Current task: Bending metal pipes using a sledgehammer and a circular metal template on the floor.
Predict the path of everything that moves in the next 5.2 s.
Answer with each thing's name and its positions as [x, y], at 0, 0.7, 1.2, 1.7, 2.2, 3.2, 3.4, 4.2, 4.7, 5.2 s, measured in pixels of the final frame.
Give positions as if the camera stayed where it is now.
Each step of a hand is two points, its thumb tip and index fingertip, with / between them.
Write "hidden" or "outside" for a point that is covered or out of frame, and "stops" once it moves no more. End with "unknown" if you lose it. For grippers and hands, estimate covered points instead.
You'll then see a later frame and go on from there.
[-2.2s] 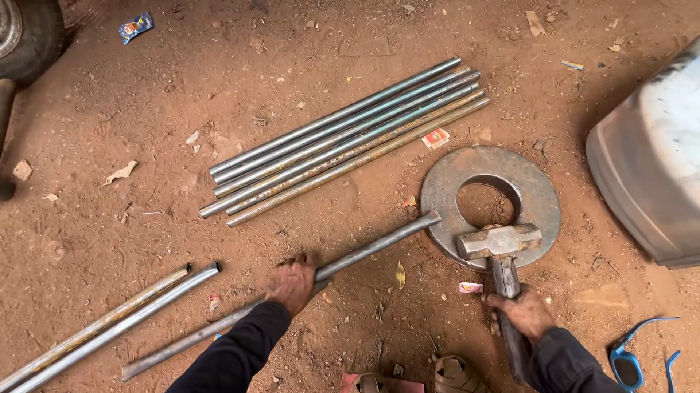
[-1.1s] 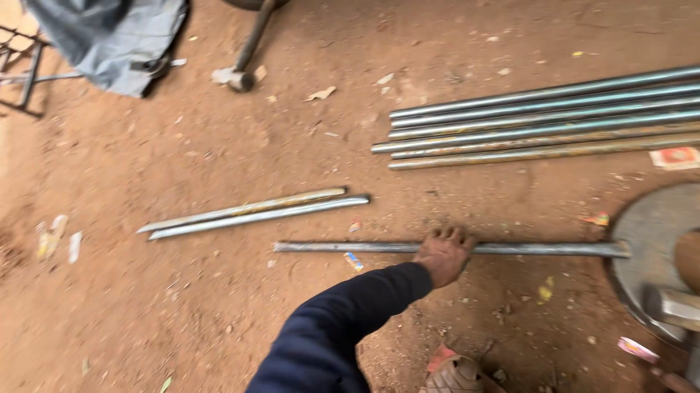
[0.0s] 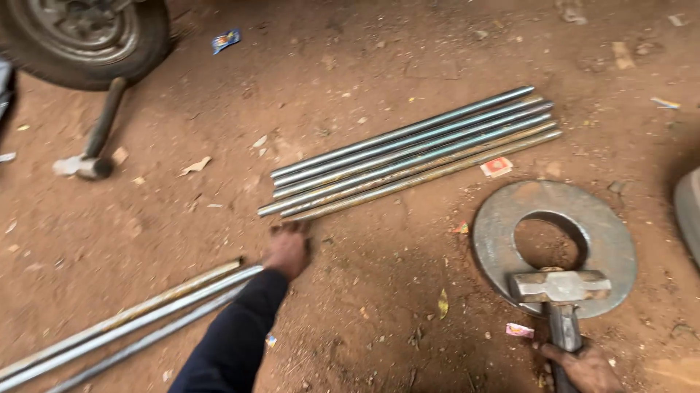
sledgehammer with dark wooden handle: [563, 322] [566, 338] [568, 337] [567, 340] [572, 343] [564, 337] [576, 338] [573, 292] outside [565, 278]
rusty yellowish metal pipe: [424, 178] [415, 184] [482, 254] [418, 284] [414, 289] [400, 298] [390, 292] [355, 309] [348, 310] [346, 304]
left hand: [307, 244]/[303, 220] [366, 214]/[352, 202] [377, 303]/[373, 291] [320, 318]/[305, 289] [439, 292]/[430, 278] [388, 301]/[371, 311] [384, 297]/[366, 298] [386, 301]/[365, 309] [380, 300]/[363, 299] [379, 293]/[370, 288]
right hand: [541, 349]/[549, 354] [539, 361]/[557, 363] [545, 361]/[556, 364] [541, 361]/[554, 360] [547, 361]/[562, 359] [544, 358]/[556, 352] [558, 363]/[553, 357] [541, 315]/[556, 287] [676, 241]/[695, 233] [548, 305]/[563, 281]

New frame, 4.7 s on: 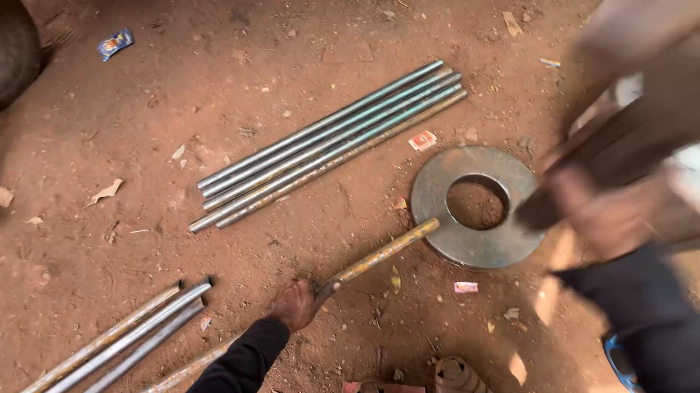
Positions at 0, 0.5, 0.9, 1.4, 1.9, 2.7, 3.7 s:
sledgehammer with dark wooden handle: [623, 126] [484, 226] [493, 251] [485, 273] [480, 263] [639, 115] [485, 206]
rusty yellowish metal pipe: [297, 307] [295, 302] [302, 291] [320, 280] [316, 279] [292, 292] [283, 298]
left hand: [332, 288]/[315, 291] [330, 282]/[320, 279] [334, 278]/[317, 281] [340, 257]/[311, 259] [364, 258]/[348, 265] [375, 256]/[351, 262] [371, 257]/[345, 262]
right hand: [550, 173]/[563, 163] [474, 253]/[483, 229] [485, 281]/[491, 271] [481, 300]/[489, 273] [491, 298]/[489, 270] [567, 148]/[576, 140] [484, 234]/[491, 224]

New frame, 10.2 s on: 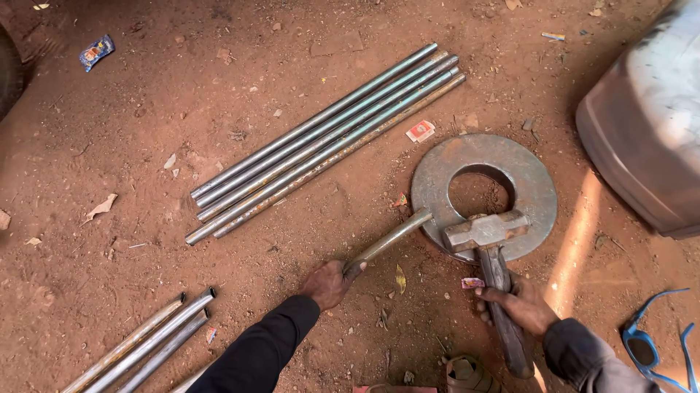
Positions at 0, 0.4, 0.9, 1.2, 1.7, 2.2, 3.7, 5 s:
sledgehammer with dark wooden handle: [494, 270] [483, 272] [459, 210] [495, 247] [622, 148] [536, 142] [499, 269] [482, 242]
rusty yellowish metal pipe: [306, 297] [259, 309] [295, 278] [266, 310] [250, 322] [244, 328] [257, 317] [343, 274]
left hand: [362, 265]/[343, 283] [358, 258]/[331, 271] [350, 249]/[328, 250] [355, 260]/[333, 268] [351, 260]/[327, 275] [354, 259]/[331, 259] [338, 285]/[316, 285] [283, 301]/[295, 315]
right hand: [478, 291]/[482, 286] [472, 292]/[473, 289] [458, 241]/[458, 240] [491, 274]/[494, 268] [609, 128]/[604, 152] [504, 188]/[507, 193] [491, 296]/[499, 289] [391, 256]/[388, 230]

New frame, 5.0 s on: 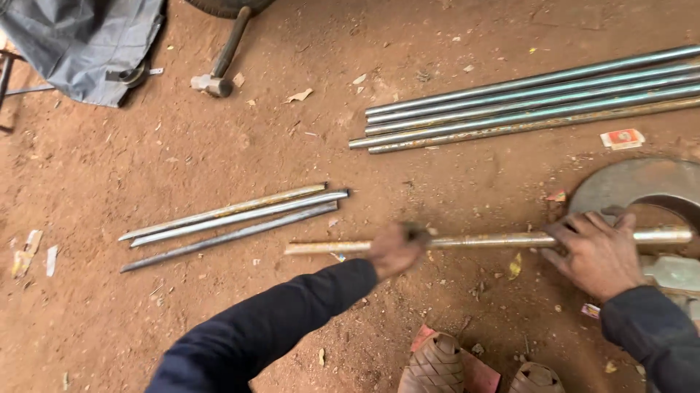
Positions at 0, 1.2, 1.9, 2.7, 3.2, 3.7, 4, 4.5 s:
sledgehammer with dark wooden handle: [676, 295] [672, 337] [666, 307] [643, 306] [682, 311] [646, 324] [648, 329] [639, 325]
rusty yellowish metal pipe: [487, 241] [397, 238] [422, 242] [436, 241] [422, 249] [412, 224] [401, 231] [404, 236]
left hand: [426, 231]/[426, 249] [484, 233]/[450, 244] [474, 234]/[441, 251] [479, 226]/[450, 250] [476, 241]/[457, 258] [484, 221]/[443, 235] [483, 237]/[454, 237] [489, 239]/[458, 243]
right hand: [545, 253]/[554, 228] [643, 346]/[679, 345] [640, 325]/[681, 298] [623, 321]/[630, 315] [656, 323]/[656, 314] [620, 331]/[623, 337] [617, 337]/[618, 340] [612, 334]/[602, 337]

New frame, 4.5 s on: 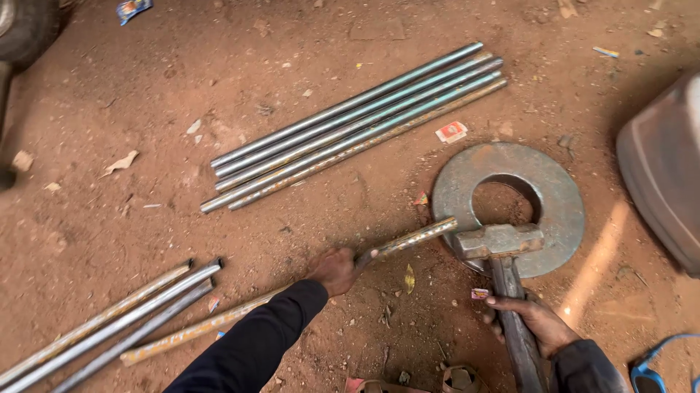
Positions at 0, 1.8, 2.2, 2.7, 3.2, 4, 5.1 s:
sledgehammer with dark wooden handle: [506, 282] hidden [519, 254] [501, 224] [633, 160] [491, 229] [495, 231]
rusty yellowish metal pipe: [290, 290] [292, 280] [258, 301] [260, 300] [261, 308] [259, 307] [264, 293]
left hand: [370, 256]/[347, 269] [351, 247]/[334, 267] [366, 241]/[338, 268] [365, 242]/[344, 264] [366, 245]/[340, 276] [368, 246]/[340, 270] [376, 239]/[347, 264]

